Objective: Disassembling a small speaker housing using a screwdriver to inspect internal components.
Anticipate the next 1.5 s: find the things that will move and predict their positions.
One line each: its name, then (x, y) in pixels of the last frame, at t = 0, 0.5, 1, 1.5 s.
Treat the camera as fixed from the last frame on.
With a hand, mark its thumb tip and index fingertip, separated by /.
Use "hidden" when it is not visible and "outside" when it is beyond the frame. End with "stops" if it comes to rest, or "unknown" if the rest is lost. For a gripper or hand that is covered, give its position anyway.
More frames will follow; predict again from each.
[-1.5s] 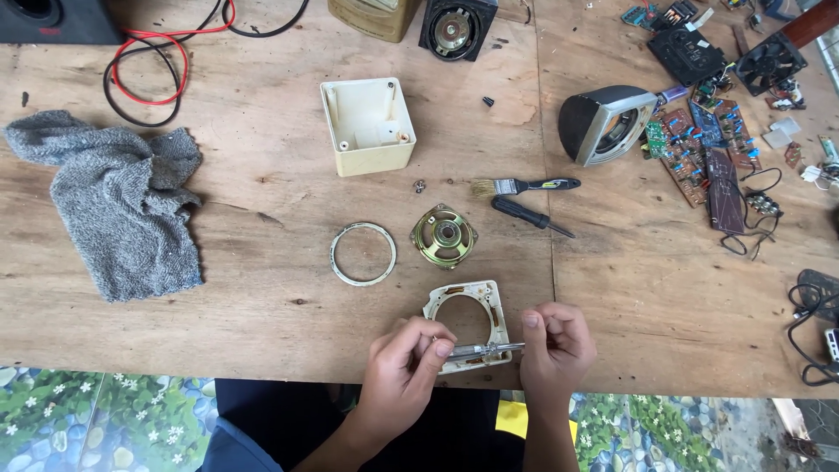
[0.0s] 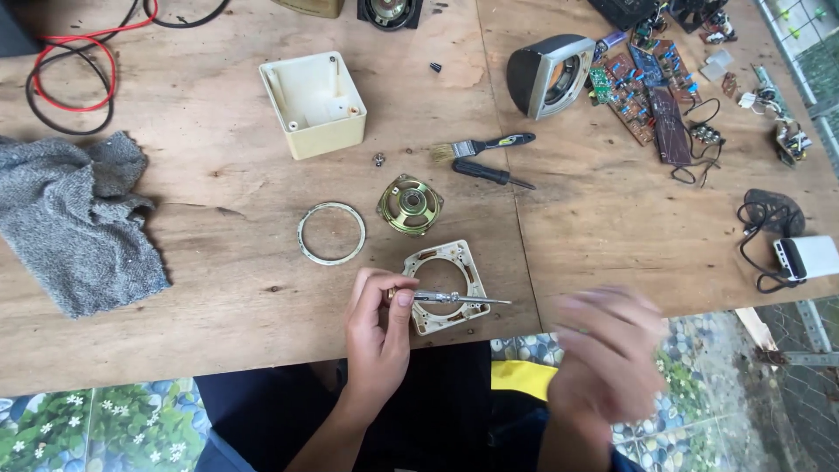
clear-handled tester screwdriver: (448, 298) (433, 277) (436, 266) (438, 262)
left hand: (403, 289)/(416, 283) (390, 291)/(395, 274) (403, 288)/(407, 271) (405, 288)/(408, 270)
right hand: (636, 362)/(594, 321) (462, 279)/(467, 263) (477, 249)/(477, 238) (487, 244)/(477, 233)

